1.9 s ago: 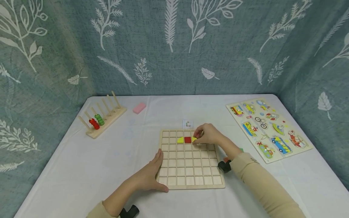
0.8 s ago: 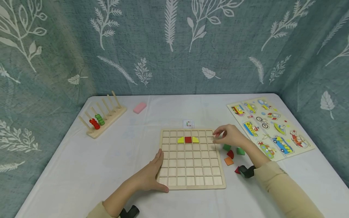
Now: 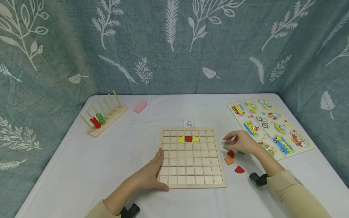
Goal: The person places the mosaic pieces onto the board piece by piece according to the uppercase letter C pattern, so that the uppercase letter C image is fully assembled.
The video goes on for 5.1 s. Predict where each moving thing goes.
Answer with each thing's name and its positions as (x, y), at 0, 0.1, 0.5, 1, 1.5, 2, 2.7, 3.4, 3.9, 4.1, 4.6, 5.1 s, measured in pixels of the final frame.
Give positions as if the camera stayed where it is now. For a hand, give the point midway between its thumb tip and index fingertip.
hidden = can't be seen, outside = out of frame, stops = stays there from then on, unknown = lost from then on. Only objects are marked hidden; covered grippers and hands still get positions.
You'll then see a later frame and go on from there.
green square mosaic piece: (227, 145) (227, 145) (227, 146) (227, 146) (227, 146) (222, 145) (209, 143) (198, 143) (189, 143) (186, 144) (181, 146) (181, 146)
right hand: (216, 143) (217, 144) (219, 145) (218, 146) (218, 146) (214, 145) (200, 144) (190, 144) (182, 144) (179, 144) (174, 146) (174, 146)

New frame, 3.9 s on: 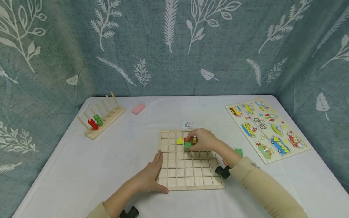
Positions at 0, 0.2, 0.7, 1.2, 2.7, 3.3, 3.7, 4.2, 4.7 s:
green square mosaic piece: (188, 145) (184, 145) (180, 147) stops
right hand: (181, 145) (178, 145) (173, 147) (172, 147) (183, 141) (192, 141) (201, 140) (209, 142) (215, 143)

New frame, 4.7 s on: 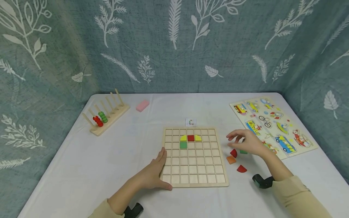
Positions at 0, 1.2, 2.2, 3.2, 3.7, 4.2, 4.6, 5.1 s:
green square mosaic piece: (243, 151) (243, 150) (243, 150) (233, 146) (222, 147) (210, 148) (203, 148) (195, 148)
right hand: (219, 141) (231, 147) (234, 149) (224, 145) (214, 147) (203, 148) (195, 148) (187, 148)

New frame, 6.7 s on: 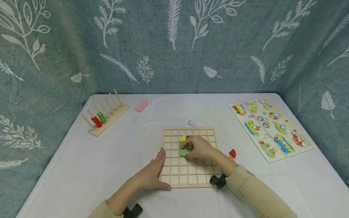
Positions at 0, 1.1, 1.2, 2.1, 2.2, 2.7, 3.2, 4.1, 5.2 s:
right hand: (176, 152) (177, 150) (177, 149) (197, 146) (200, 147) (213, 148) (220, 152) (227, 163) (230, 169)

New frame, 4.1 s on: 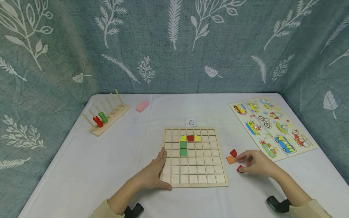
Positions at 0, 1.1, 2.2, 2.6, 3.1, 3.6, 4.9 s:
red quarter-circle mosaic piece: (240, 169) (241, 170) (236, 165) (227, 163) (215, 162) (201, 161) (184, 160)
right hand: (228, 163) (231, 169) (227, 164) (219, 162) (209, 162) (195, 162) (179, 161)

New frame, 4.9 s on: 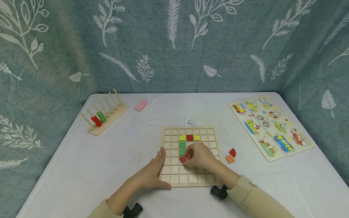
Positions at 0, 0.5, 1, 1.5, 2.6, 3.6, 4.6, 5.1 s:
right hand: (178, 160) (178, 160) (178, 159) (181, 156) (206, 153) (219, 157) (222, 158) (222, 158)

